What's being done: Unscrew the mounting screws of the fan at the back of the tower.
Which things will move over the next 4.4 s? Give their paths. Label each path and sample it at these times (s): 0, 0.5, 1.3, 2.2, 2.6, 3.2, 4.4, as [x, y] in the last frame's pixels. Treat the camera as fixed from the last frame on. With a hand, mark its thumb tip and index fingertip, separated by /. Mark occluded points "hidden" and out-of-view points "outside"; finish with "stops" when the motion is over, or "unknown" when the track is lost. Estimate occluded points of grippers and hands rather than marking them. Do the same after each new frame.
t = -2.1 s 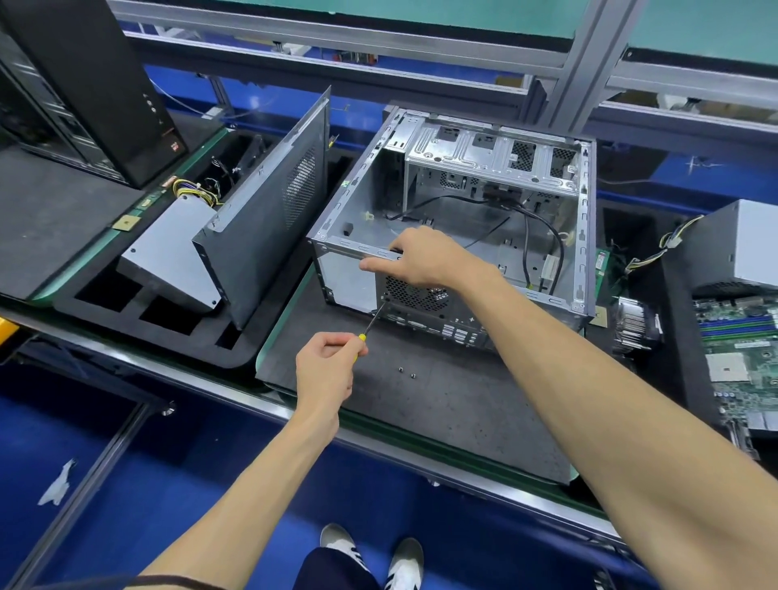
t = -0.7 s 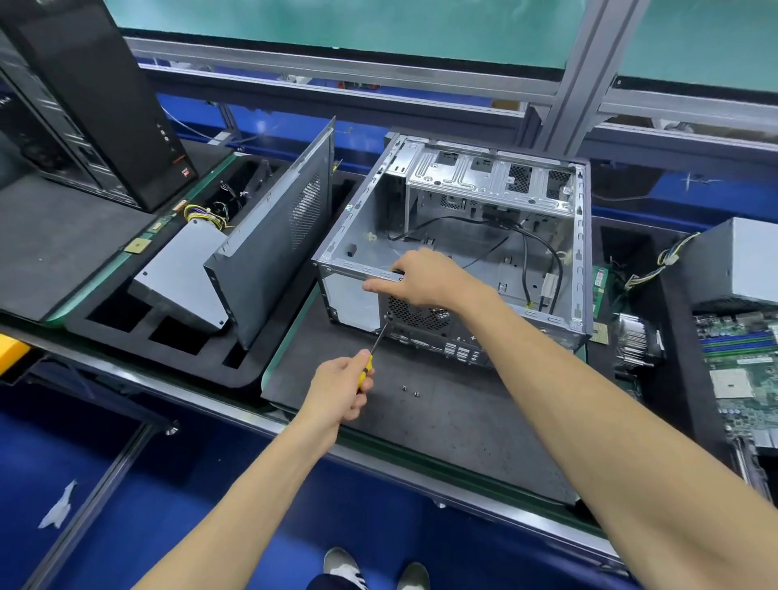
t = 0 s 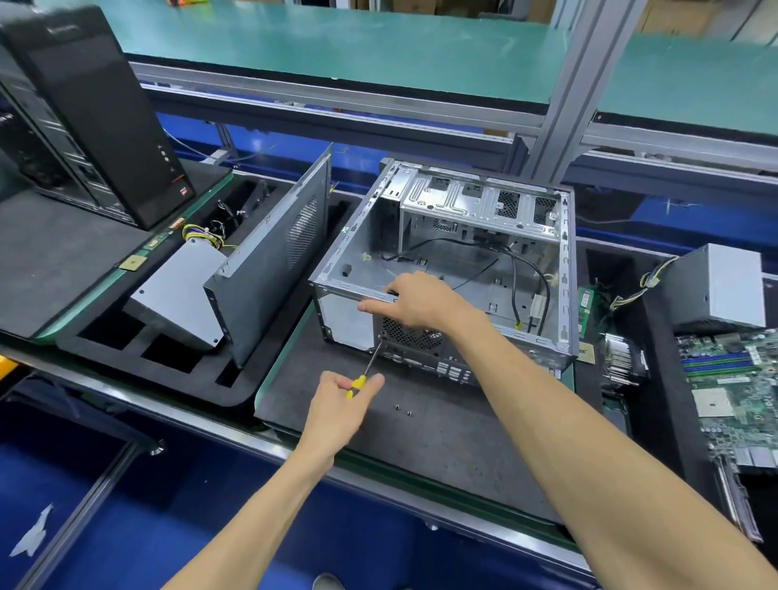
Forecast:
left hand: [372, 373]/[354, 390] [361, 372]/[368, 394] [363, 371]/[372, 398] [366, 374]/[367, 397] [357, 374]/[371, 397] [375, 381]/[365, 394] [365, 378]/[357, 395]

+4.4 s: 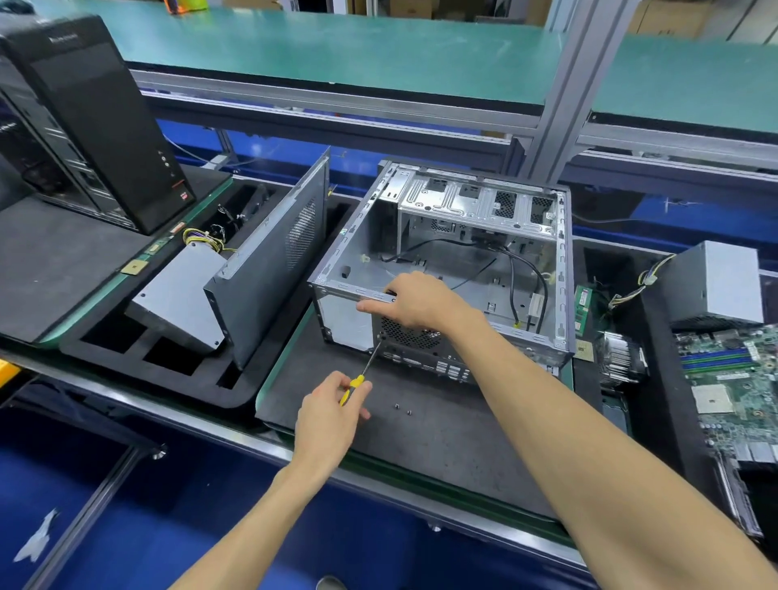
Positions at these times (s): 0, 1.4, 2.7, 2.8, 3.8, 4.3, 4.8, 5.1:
left hand: [364, 378]/[357, 395] [371, 381]/[351, 399] [363, 384]/[349, 393] [359, 381]/[345, 393] [375, 390]/[366, 405] [362, 380]/[355, 406] [371, 381]/[384, 395] [363, 384]/[359, 400]

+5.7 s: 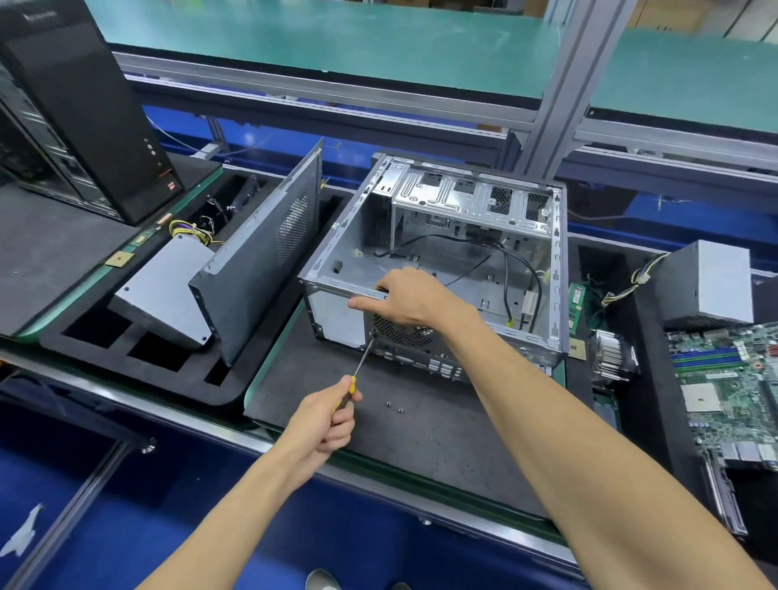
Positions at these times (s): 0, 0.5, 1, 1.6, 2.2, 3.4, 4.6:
left hand: [348, 376]/[357, 400] [355, 385]/[348, 401] [348, 378]/[359, 396] [344, 379]/[336, 391] [359, 371]/[364, 391] [350, 378]/[347, 394] [346, 378]/[364, 385]

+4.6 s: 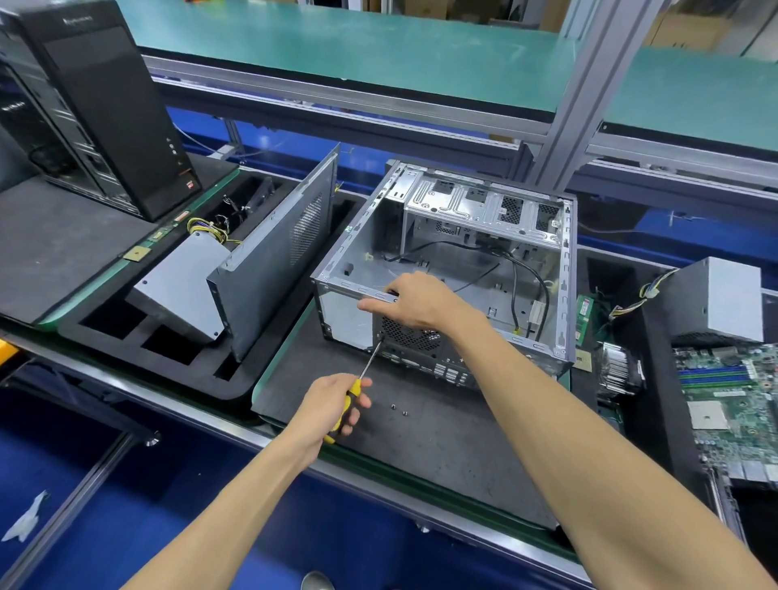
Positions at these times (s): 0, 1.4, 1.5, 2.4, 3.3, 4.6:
yellow and black screwdriver: [354, 391] [369, 421] [370, 422] [362, 421] [384, 396] [403, 411]
left hand: [353, 379]/[370, 386] [359, 423]/[390, 399] [363, 426]/[397, 399] [370, 421]/[370, 408] [395, 395]/[393, 396] [408, 394]/[414, 411]
right hand: [359, 301]/[408, 306] [360, 300]/[409, 305] [360, 300]/[408, 306] [360, 300]/[406, 314] [387, 307]/[415, 312] [391, 307]/[435, 323]

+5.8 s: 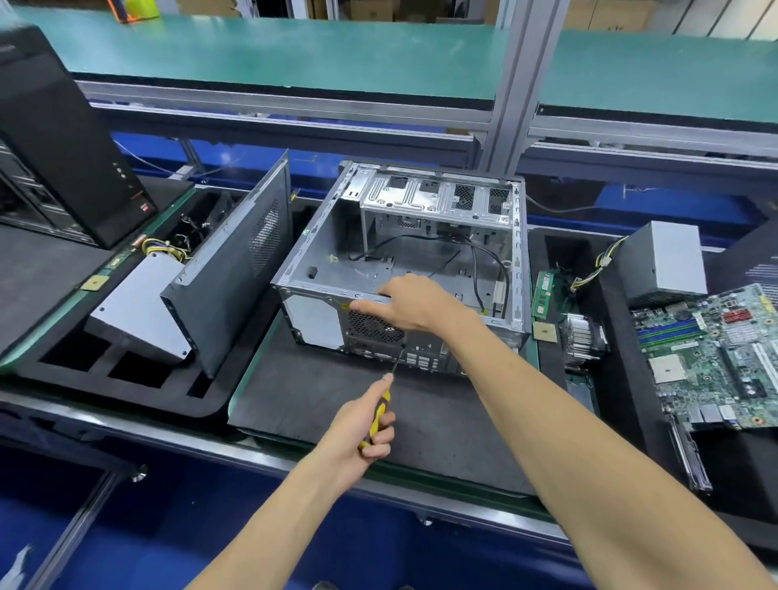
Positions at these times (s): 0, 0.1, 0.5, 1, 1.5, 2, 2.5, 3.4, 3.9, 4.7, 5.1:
yellow and black screwdriver: [383, 403] [381, 396] [383, 391] [382, 395] [382, 397] [384, 405] [386, 399] [398, 402] [339, 434] [344, 363] [352, 375]
left hand: [395, 383]/[389, 407] [396, 391]/[387, 405] [396, 389]/[381, 407] [389, 388]/[384, 406] [383, 384]/[388, 403] [391, 382]/[401, 391] [409, 344]/[409, 354] [407, 351]/[402, 353] [384, 393]/[369, 391] [335, 371]/[349, 367] [346, 379]/[359, 364]
right hand: [354, 302]/[395, 315] [354, 302]/[394, 315] [353, 303]/[392, 313] [353, 302]/[397, 313] [353, 302]/[389, 313] [353, 302]/[395, 313] [353, 301]/[394, 313] [353, 301]/[397, 313] [354, 300]/[398, 312] [351, 287]/[381, 303] [368, 285]/[405, 308]

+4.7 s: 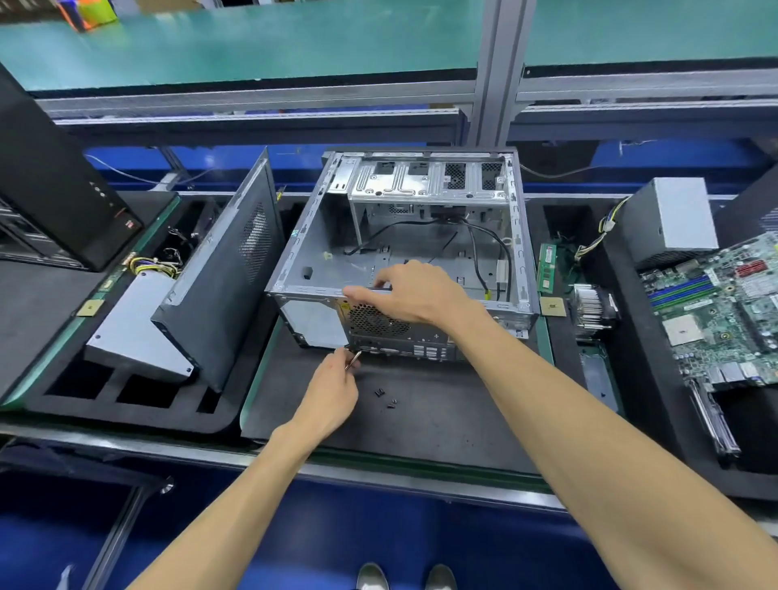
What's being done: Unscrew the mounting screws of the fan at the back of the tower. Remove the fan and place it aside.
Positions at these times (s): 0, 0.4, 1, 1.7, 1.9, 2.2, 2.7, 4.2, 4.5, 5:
yellow and black screwdriver: [351, 362] [360, 373] [305, 410] [330, 393] stops
left hand: [342, 372]/[356, 366] [355, 378]/[366, 361] [378, 386]/[387, 384] [381, 395]/[381, 387] [378, 396]/[381, 392] [402, 389]/[404, 391] [397, 406]/[402, 395] [606, 362]/[616, 372] [619, 344]/[633, 355] [476, 228]/[500, 232]
right hand: [347, 288]/[381, 298] [365, 282]/[406, 301] [367, 272]/[400, 307] [434, 354]/[406, 370] [448, 384]/[420, 388] [456, 384]/[426, 378] [456, 392]/[426, 380] [598, 406]/[595, 420] [609, 369]/[608, 372] [511, 232]/[506, 254]

